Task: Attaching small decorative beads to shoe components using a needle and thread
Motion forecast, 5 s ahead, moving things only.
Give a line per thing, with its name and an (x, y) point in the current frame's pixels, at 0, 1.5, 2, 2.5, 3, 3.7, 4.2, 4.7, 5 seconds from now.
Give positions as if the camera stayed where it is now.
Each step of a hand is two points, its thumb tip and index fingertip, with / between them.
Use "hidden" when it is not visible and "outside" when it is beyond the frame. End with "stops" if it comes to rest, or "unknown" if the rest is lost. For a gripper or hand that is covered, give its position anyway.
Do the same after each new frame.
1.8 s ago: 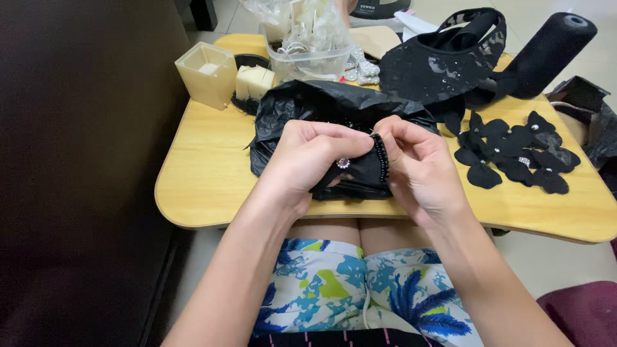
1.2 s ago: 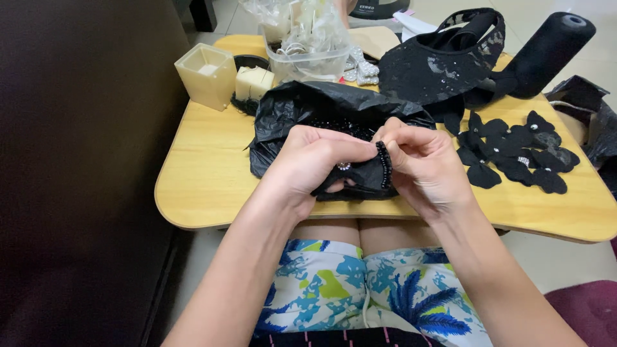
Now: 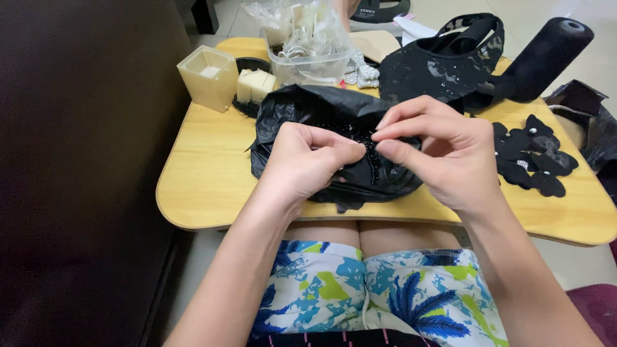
black fabric bow with beaded edge: (355, 171) (334, 162) (336, 162) (340, 159) (339, 153) (336, 171) (331, 176) (344, 160) (345, 166)
sewing needle with thread: (371, 141) (344, 140) (346, 139) (350, 137) (385, 114) (431, 84) (406, 106) (371, 137) (366, 140)
left hand: (357, 150)/(359, 154) (326, 142)/(329, 143) (330, 141)/(331, 140) (338, 141)/(339, 139) (349, 142)/(353, 139) (346, 172)/(349, 172) (337, 164)/(345, 158) (342, 143)/(348, 135) (353, 148)/(347, 140)
right hand: (381, 150)/(382, 136) (356, 153)/(351, 159) (357, 152)/(354, 156) (361, 148)/(358, 154) (365, 139)/(368, 149) (434, 84)/(425, 96) (414, 91)/(407, 105) (365, 149)/(362, 153) (362, 154)/(360, 153)

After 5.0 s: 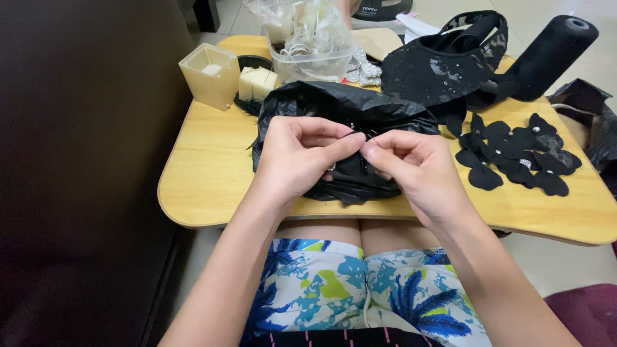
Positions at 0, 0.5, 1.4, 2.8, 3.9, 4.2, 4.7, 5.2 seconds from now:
black fabric bow with beaded edge: (347, 164) (330, 193) (316, 153) (310, 117) (310, 117) (314, 123) (306, 117) (307, 116)
sewing needle with thread: (367, 138) (405, 111) (425, 89) (348, 143) stops
left hand: (355, 146)/(349, 138) (348, 175)/(346, 167) (334, 187)/(326, 150) (327, 122)/(321, 140) (326, 122)/(323, 137) (332, 124)/(332, 144) (326, 123)/(321, 139) (326, 125)/(321, 138)
right hand: (364, 152)/(362, 152) (416, 95)/(405, 111) (431, 88)/(419, 105) (356, 153)/(353, 154) (358, 153)/(353, 152) (355, 153)/(351, 149) (354, 156)/(350, 157) (357, 154)/(352, 155)

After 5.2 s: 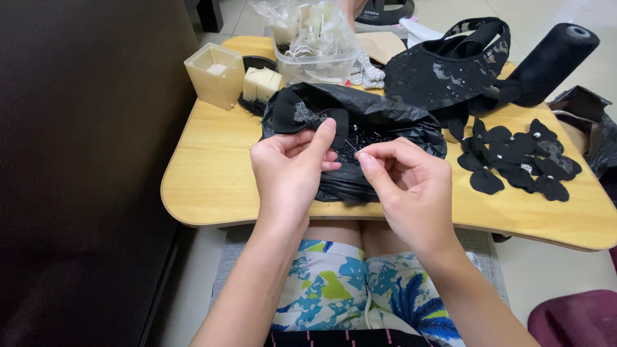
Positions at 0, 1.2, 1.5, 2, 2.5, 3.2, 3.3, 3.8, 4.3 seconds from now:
black fabric bow with beaded edge: (310, 117) (334, 124) (335, 131) (293, 113) (304, 112) (305, 111) (307, 112) (305, 113) (297, 114)
sewing needle with thread: (351, 147) (352, 130) (351, 135) (349, 143) (344, 136) (343, 139) (345, 138) (369, 119) (431, 97)
left hand: (329, 125)/(323, 139) (348, 133)/(341, 146) (359, 149)/(343, 157) (315, 122)/(313, 126) (326, 126)/(320, 128) (327, 125)/(321, 126) (329, 127)/(323, 128) (328, 127)/(321, 130) (318, 125)/(312, 131)
right hand: (360, 155)/(354, 156) (356, 140)/(368, 125) (360, 135)/(361, 130) (360, 145)/(350, 141) (352, 148)/(355, 145) (355, 149)/(357, 147) (355, 147)/(357, 146) (378, 133)/(362, 121) (430, 108)/(423, 105)

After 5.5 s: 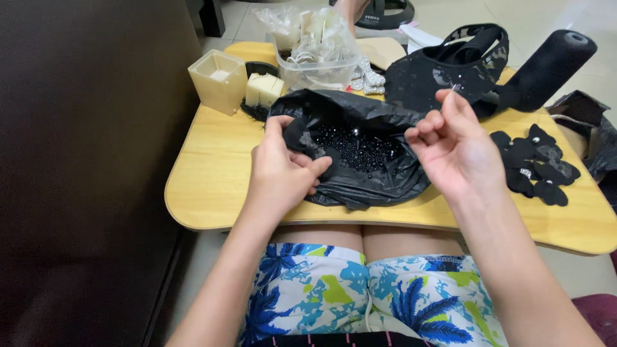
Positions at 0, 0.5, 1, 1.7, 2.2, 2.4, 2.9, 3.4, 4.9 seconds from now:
sewing needle with thread: (453, 89) (432, 84) (436, 89) (380, 130) hidden hidden hidden hidden hidden
small metal thread snips: hidden hidden hidden hidden hidden hidden hidden (374, 105) (350, 150)
left hand: (323, 162)/(295, 126) (352, 167)/(340, 172) (345, 162)/(339, 169) (345, 161)/(338, 168) (339, 157)/(332, 163) (347, 165)/(337, 167) (351, 157)/(342, 165) (345, 152)/(341, 159) (330, 138)/(328, 149)
right hand: (452, 97)/(445, 92) (434, 92)/(423, 90) (437, 93)/(425, 92) (386, 134)/(379, 131) (419, 117)/(407, 113) (430, 106)/(419, 104) (403, 79)/(397, 94) (384, 110)/(386, 105) (344, 158)/(359, 178)

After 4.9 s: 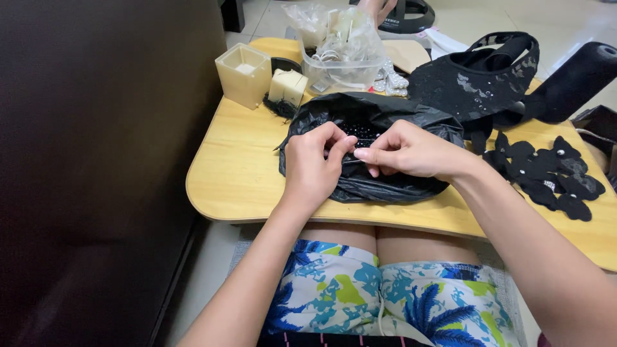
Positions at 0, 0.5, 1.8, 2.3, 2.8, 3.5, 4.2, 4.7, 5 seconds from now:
sewing needle with thread: hidden hidden hidden hidden (455, 121) hidden hidden (437, 138) (438, 138)
small metal thread snips: (368, 151) (367, 152) hidden hidden (487, 177) stops
left hand: (349, 138)/(347, 149) (347, 138)/(346, 151) (396, 129)/(394, 138) (357, 131)/(360, 142) (343, 129)/(351, 136) (387, 150)/(375, 124) (440, 154)/(448, 139) (424, 163)/(431, 159) (413, 162)/(418, 159)
right hand: (361, 159)/(375, 180) (360, 160)/(374, 181) (418, 153)/(408, 164) (440, 138)/(432, 139) (465, 123)/(443, 133) (426, 145)/(416, 139) (457, 131)/(447, 127) (437, 142)/(426, 138) (436, 145)/(428, 142)

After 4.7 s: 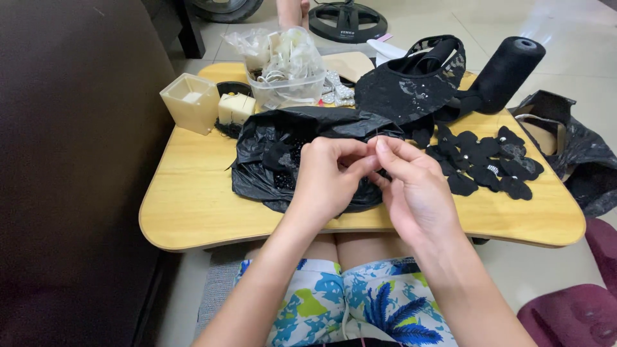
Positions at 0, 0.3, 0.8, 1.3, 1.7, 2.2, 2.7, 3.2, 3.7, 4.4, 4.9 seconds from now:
sewing needle with thread: (377, 136) (379, 136) (389, 130) (354, 133) (348, 136) (350, 136) (349, 137) (354, 136) (351, 137) stops
left hand: (371, 161)/(377, 156) (361, 162)/(365, 158) (192, 112)/(191, 120) (172, 137)/(168, 134) (181, 134)/(172, 138) (168, 114)/(181, 148) (162, 118)/(180, 151) (174, 121)/(184, 150) (185, 124)/(182, 146) (186, 129)/(185, 149) (189, 131)/(185, 147)
right hand: (377, 140)/(369, 137) (378, 143)/(372, 141) (389, 133)/(382, 133) (357, 133)/(350, 135) (353, 136)/(346, 139) (354, 136)/(350, 140) (354, 137)/(348, 141) (358, 136)/(354, 142) (357, 138)/(353, 143) (358, 137)/(352, 145) (360, 139)/(358, 144)

